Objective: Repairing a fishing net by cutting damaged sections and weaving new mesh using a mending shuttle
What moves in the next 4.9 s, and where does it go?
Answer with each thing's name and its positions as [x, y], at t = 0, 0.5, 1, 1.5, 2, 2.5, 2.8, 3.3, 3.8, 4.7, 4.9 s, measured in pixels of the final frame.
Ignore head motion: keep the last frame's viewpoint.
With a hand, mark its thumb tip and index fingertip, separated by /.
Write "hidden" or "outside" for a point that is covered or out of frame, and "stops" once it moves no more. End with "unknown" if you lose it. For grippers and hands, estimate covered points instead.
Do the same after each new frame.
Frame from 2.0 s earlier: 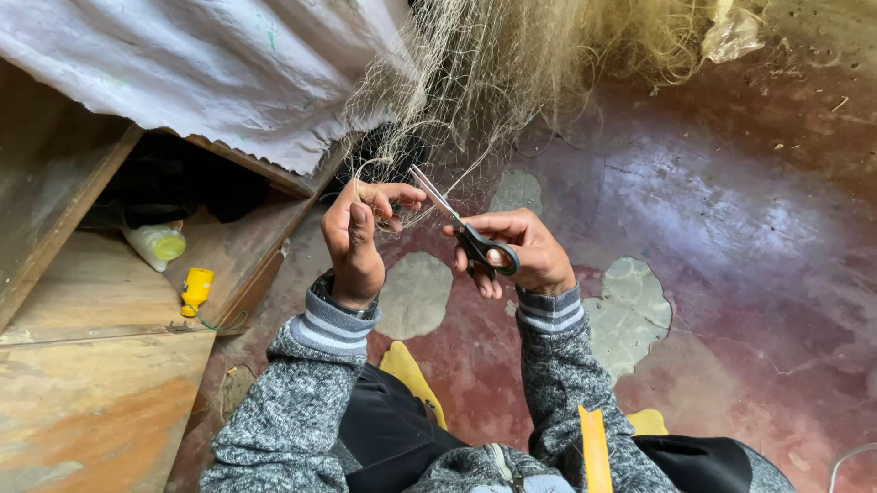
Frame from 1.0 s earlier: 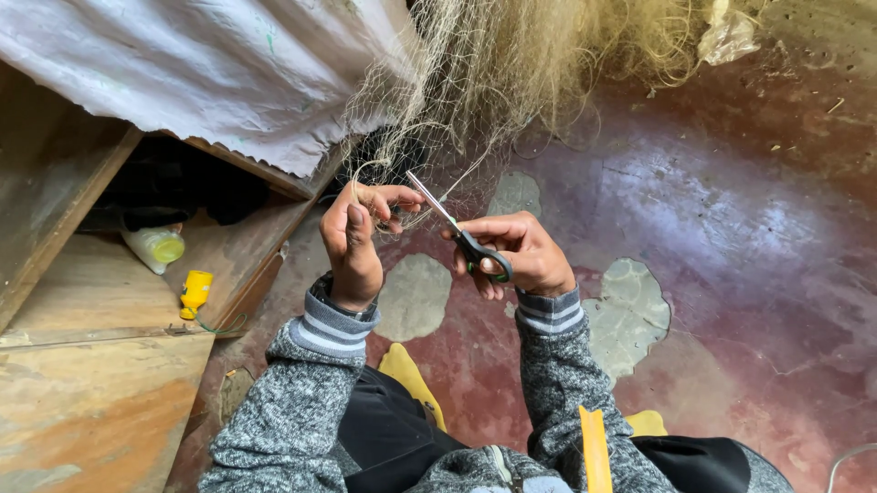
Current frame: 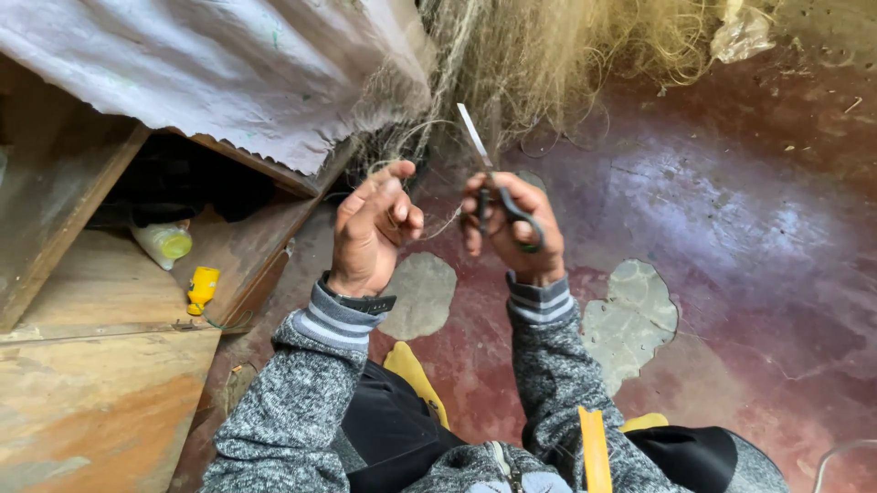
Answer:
black-handled scissors: [492, 179] [542, 188] [533, 182] [522, 190] [599, 176] [498, 200] [514, 195] [498, 204] [498, 203] [512, 193] [557, 169]
pale nylon fishing net: [469, 90] [490, 84] [496, 83] [486, 83] [431, 101] [426, 99] [437, 95] [447, 97] [447, 97] [454, 96] [456, 93]
left hand: [394, 181]/[409, 167] [410, 169]/[420, 176] [423, 169]/[430, 176] [429, 193]/[434, 201] [367, 200]/[378, 209] [376, 206]/[390, 211] [382, 200]/[396, 202] [399, 201]/[406, 207] [398, 202]/[404, 209] [394, 200]/[404, 204] [382, 191]/[390, 206]
right hand: [518, 233]/[476, 185] [566, 241]/[526, 194] [552, 235]/[521, 188] [510, 218]/[518, 164] [617, 230]/[601, 159] [542, 228]/[503, 185] [556, 225]/[518, 180] [541, 218]/[504, 192] [541, 215]/[504, 189] [551, 203]/[512, 173] [592, 190]/[555, 157]

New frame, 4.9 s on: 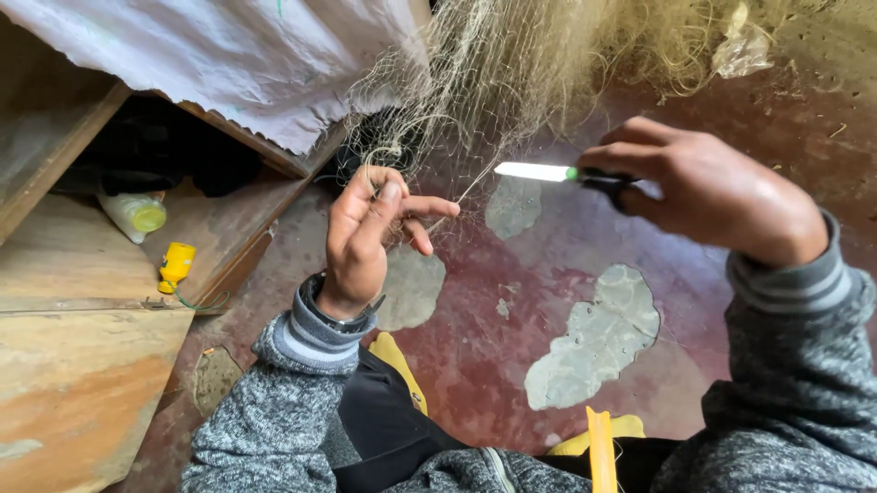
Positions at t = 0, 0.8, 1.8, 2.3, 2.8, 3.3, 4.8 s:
black-handled scissors: [574, 174] [610, 251] [613, 274] hidden hidden hidden hidden
orange mending shuttle: [602, 449] [602, 449] [614, 445] [514, 136] [500, 103] [468, 140] [507, 136]
left hand: [393, 184]/[399, 200] [381, 180]/[397, 190] [417, 206]/[396, 211] [414, 189]/[426, 209] [449, 204]/[455, 190] [459, 201]/[467, 169] [470, 219]/[475, 194]
right hand: [608, 199]/[572, 162] [618, 262]/[626, 260] outside/[582, 477] [500, 140]/[482, 138] [482, 108]/[463, 104] [453, 140]/[435, 133] [495, 148]/[475, 139]

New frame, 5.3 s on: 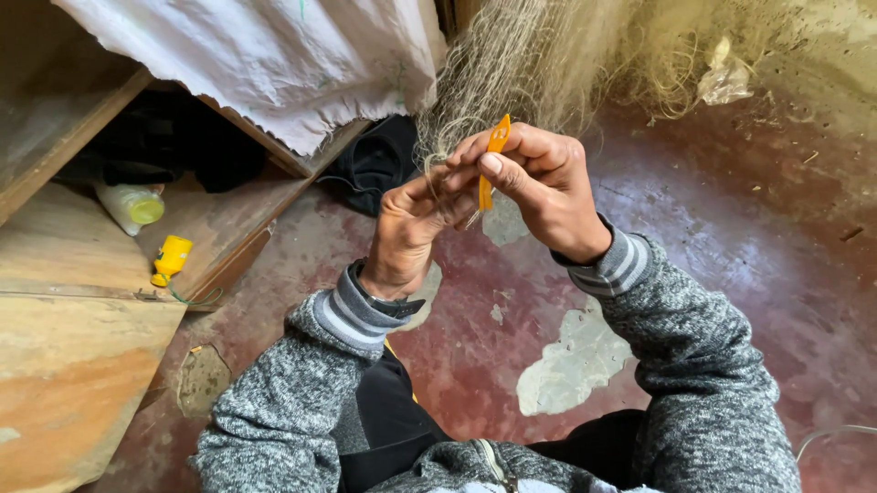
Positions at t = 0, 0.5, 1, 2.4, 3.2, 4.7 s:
orange mending shuttle: [491, 160] [503, 153] [505, 158] [525, 138] [523, 137] [529, 144]
pale nylon fishing net: [493, 79] [498, 75] [495, 72] [501, 71] [507, 67] [512, 70]
left hand: [472, 199]/[474, 173] [459, 193]/[477, 173] [474, 206]/[467, 168] [443, 168]/[452, 171] [486, 191]/[487, 170] [474, 183]/[482, 175]
right hand: [486, 162]/[468, 158] [502, 153]/[482, 152] [501, 157]/[481, 162] [519, 134]/[499, 127] [531, 136]/[506, 137] [523, 135]/[508, 119]

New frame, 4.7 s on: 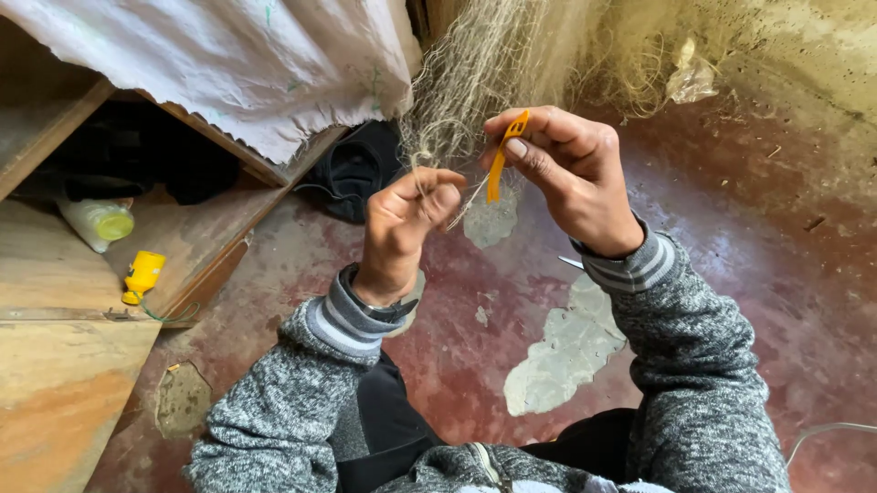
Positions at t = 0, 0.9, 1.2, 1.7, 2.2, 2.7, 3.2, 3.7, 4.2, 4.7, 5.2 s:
orange mending shuttle: [503, 153] [523, 201] [549, 111] [518, 195] [506, 188] [501, 203] [508, 201] [499, 211] [511, 171] [528, 171] [534, 182]
pale nylon fishing net: [484, 79] [474, 84] [479, 84] [483, 85] [471, 85] [471, 86] [468, 87] [470, 88] [474, 87] [479, 88] [486, 94]
left hand: [451, 192]/[459, 184] [394, 169]/[405, 176] [402, 178]/[413, 187] [431, 181]/[437, 186] [418, 178]/[428, 185] [425, 183]/[433, 185] [419, 181]/[425, 186] [424, 181]/[431, 193] [382, 173]/[394, 195] [397, 177]/[391, 160] [432, 195]/[427, 181]
right hand: [497, 145]/[481, 129] [518, 200]/[489, 178] [559, 96]/[561, 92] [454, 203]/[461, 178] [459, 180]/[456, 178] [440, 188]/[442, 187] [454, 177]/[451, 155] [454, 182]/[449, 181] [462, 173]/[462, 174] [488, 163]/[486, 164] [494, 173]/[493, 172]

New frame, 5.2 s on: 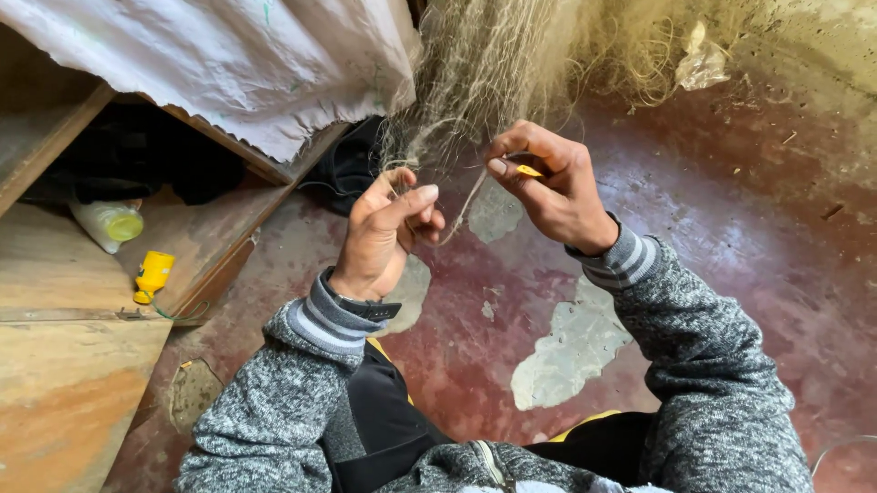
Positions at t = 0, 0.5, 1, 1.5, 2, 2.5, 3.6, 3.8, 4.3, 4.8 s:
orange mending shuttle: [529, 171] [552, 190] [556, 193] [552, 192] [547, 195] [551, 189] [542, 203] [520, 228] [529, 226] [535, 223]
pale nylon fishing net: [478, 82] [485, 93] [496, 91] [488, 94] [495, 98] [496, 97] [498, 100] [495, 103] stops
left hand: [428, 188]/[422, 174] [437, 183]/[447, 184] [454, 189]/[457, 168] [443, 188]/[451, 189] [464, 207]/[469, 215] [442, 189]/[437, 219] [443, 193]/[453, 228] [446, 199]/[445, 217] [449, 203]/[460, 200] [465, 214]/[470, 210]
right hand: [488, 163]/[487, 162] [518, 176]/[516, 181] [522, 179]/[519, 181] [518, 179]/[518, 180] [518, 182]/[518, 183] [521, 178]/[520, 182] [500, 186]/[496, 187] [484, 205]/[484, 203] [493, 201]/[493, 202] [501, 198]/[500, 202]

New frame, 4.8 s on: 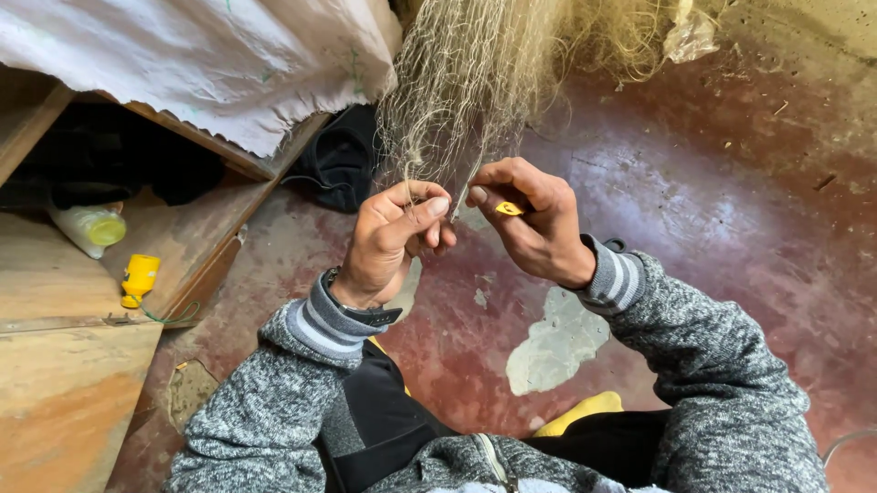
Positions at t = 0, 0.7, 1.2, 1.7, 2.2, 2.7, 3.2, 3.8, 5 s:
orange mending shuttle: [510, 208] [540, 171] [485, 180] [450, 184] [439, 193] [448, 169] [441, 175] [434, 190] [409, 208]
pale nylon fishing net: [463, 90] [461, 87] [451, 87] [434, 83] [435, 78] [438, 78] [438, 79] [439, 74] [448, 76]
left hand: [440, 202]/[447, 197] [426, 193]/[433, 193] [408, 191]/[419, 193] [394, 187]/[404, 191] [399, 189]/[409, 192] [394, 183]/[403, 186] [386, 180]/[394, 181] [386, 179]/[395, 181] [399, 189]/[409, 188]
right hand: [474, 184]/[473, 188] [515, 178]/[517, 184] [479, 192]/[475, 191] [461, 171]/[452, 173] [445, 150]/[439, 157] [441, 174]/[441, 189] [442, 181]/[441, 194] [445, 200]/[439, 186] [418, 204]/[411, 204]

